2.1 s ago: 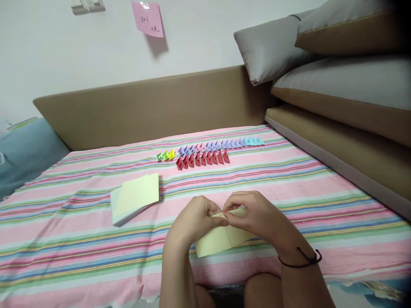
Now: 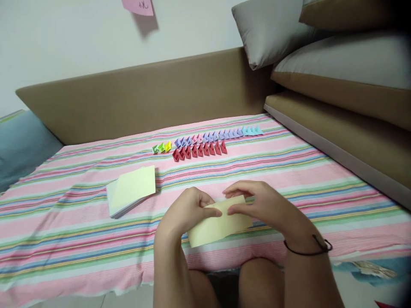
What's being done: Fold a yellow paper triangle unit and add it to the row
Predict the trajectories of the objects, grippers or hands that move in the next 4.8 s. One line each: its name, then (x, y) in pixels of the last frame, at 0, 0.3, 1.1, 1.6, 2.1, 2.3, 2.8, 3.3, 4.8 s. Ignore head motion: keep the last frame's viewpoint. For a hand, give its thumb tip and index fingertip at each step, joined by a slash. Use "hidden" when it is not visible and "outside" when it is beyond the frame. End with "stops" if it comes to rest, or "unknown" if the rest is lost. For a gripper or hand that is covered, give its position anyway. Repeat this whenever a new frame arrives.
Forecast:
pale yellow origami paper sheet: (220, 222) (220, 223) (220, 175) (219, 183) (220, 190) (218, 190) (223, 174) (221, 177) (220, 180)
left hand: (224, 213)/(209, 220) (224, 213)/(211, 220) (212, 163)/(211, 165) (210, 167)/(211, 171) (199, 165)/(203, 168) (197, 162)/(201, 167) (216, 170)/(214, 170) (214, 169)/(210, 169) (206, 160)/(217, 161)
right hand: (230, 207)/(225, 197) (236, 202)/(232, 208) (223, 174)/(222, 178) (225, 180)/(224, 188) (225, 183)/(224, 190) (227, 179)/(225, 187) (238, 164)/(231, 167) (232, 169)/(227, 173) (236, 165)/(236, 166)

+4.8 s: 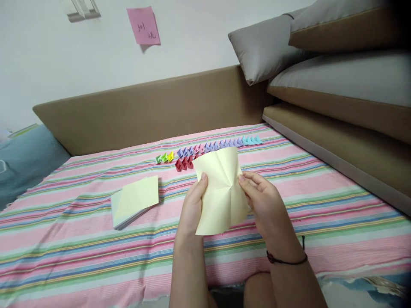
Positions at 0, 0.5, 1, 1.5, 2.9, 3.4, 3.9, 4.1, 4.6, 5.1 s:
pale yellow origami paper sheet: (222, 190) (228, 192) (227, 164) (229, 170) (228, 176) (231, 194) (226, 185) (229, 186) (228, 199) (230, 198)
left hand: (208, 172)/(218, 171) (205, 172)/(195, 170) (231, 182)/(205, 159) (207, 170)/(210, 164) (203, 183)/(203, 181) (230, 190)/(234, 193) (206, 182)/(207, 178) (221, 186)/(227, 187) (222, 191)/(224, 196) (217, 191)/(223, 193)
right hand: (237, 175)/(237, 177) (240, 173)/(240, 175) (232, 177)/(234, 165) (233, 177)/(235, 161) (249, 181)/(248, 176) (239, 184)/(236, 189) (249, 178)/(244, 182) (242, 180)/(238, 183) (234, 192)/(232, 196) (238, 192)/(235, 186)

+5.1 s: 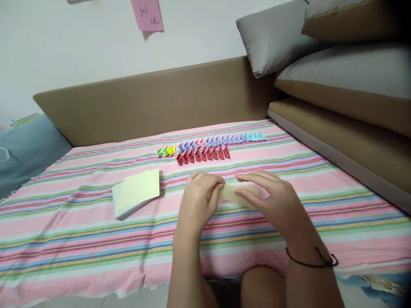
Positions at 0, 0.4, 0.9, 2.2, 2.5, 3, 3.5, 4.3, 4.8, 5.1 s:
pale yellow origami paper sheet: (231, 193) (228, 193) (231, 190) (225, 188) (222, 175) (219, 179) (218, 180) (227, 179) (221, 179) (228, 179)
left hand: (219, 185)/(225, 188) (216, 183)/(222, 186) (218, 180)/(221, 174) (210, 183)/(215, 187) (209, 174)/(208, 176) (212, 172)/(210, 175) (215, 173)/(211, 172) (214, 170)/(207, 165) (228, 171)/(232, 169) (212, 172)/(220, 172)
right hand: (239, 187)/(237, 181) (239, 184)/(236, 189) (241, 183)/(239, 188) (262, 179)/(257, 182) (241, 177)/(237, 174) (232, 178)/(226, 181) (231, 179)/(226, 180) (236, 176)/(234, 180) (223, 178)/(225, 183) (254, 168)/(253, 175)

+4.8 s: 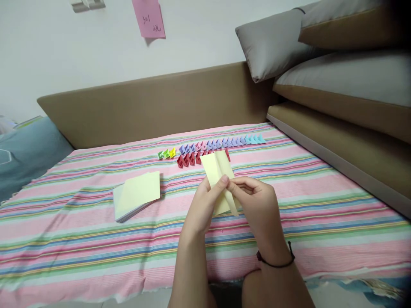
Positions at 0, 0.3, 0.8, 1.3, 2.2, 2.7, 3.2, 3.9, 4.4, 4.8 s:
pale yellow origami paper sheet: (221, 181) (228, 182) (231, 184) (227, 187) (228, 179) (234, 196) (230, 192) (238, 187) (227, 197) (226, 196)
left hand: (228, 174)/(232, 172) (213, 175)/(220, 175) (214, 179)/(218, 173) (215, 178)/(217, 174) (217, 178)/(217, 174) (202, 187)/(212, 184) (216, 188)/(218, 185) (197, 179)/(198, 179) (220, 187)/(223, 191) (213, 184)/(219, 190)
right hand: (223, 181)/(225, 185) (254, 171)/(252, 178) (248, 175)/(251, 176) (237, 182)/(243, 168) (242, 181)/(245, 169) (258, 183)/(249, 183) (241, 187)/(239, 185) (253, 180)/(251, 181) (236, 188)/(233, 191) (240, 185)/(241, 174)

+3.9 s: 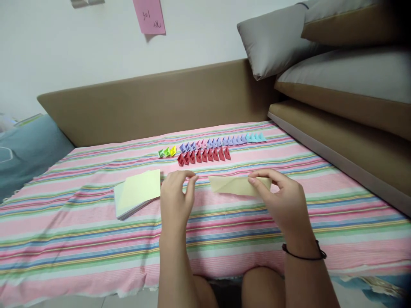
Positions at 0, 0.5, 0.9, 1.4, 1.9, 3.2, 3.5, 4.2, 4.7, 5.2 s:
pale yellow origami paper sheet: (238, 186) (227, 195) (225, 194) (230, 193) (215, 164) (225, 181) (225, 201) (221, 192) (234, 198) (236, 203)
left hand: (197, 177)/(197, 177) (219, 185)/(222, 190) (213, 182)/(218, 188) (203, 180)/(206, 185) (222, 172)/(229, 173) (214, 176)/(215, 177) (227, 188)/(225, 192) (220, 176)/(218, 180) (233, 189)/(227, 181) (233, 190)/(231, 189)
right hand: (252, 178)/(250, 180) (235, 186)/(232, 189) (240, 183)/(240, 172) (246, 178)/(245, 185) (234, 179)/(226, 177) (240, 179)/(239, 177) (235, 182)/(235, 183) (237, 183)/(238, 175) (236, 182)/(238, 177) (235, 187)/(237, 179)

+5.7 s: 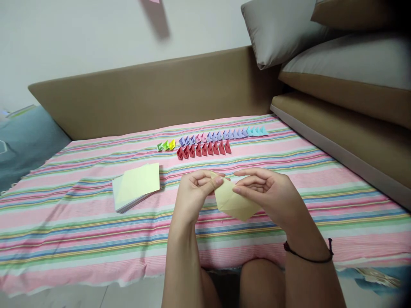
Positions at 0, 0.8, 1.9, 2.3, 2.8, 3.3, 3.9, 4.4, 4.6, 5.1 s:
pale yellow origami paper sheet: (236, 199) (232, 206) (224, 210) (221, 209) (224, 216) (219, 222) (216, 217) stops
left hand: (228, 176)/(223, 180) (215, 172)/(211, 180) (209, 199)/(206, 192) (208, 194)/(206, 189) (212, 223)/(209, 196) (207, 210)/(212, 203) (204, 215)/(210, 212) (202, 206)/(207, 203) (202, 201)/(205, 197) (210, 222)/(215, 212)
right hand: (234, 186)/(235, 175) (227, 190)/(227, 181) (216, 199)/(217, 197) unknown

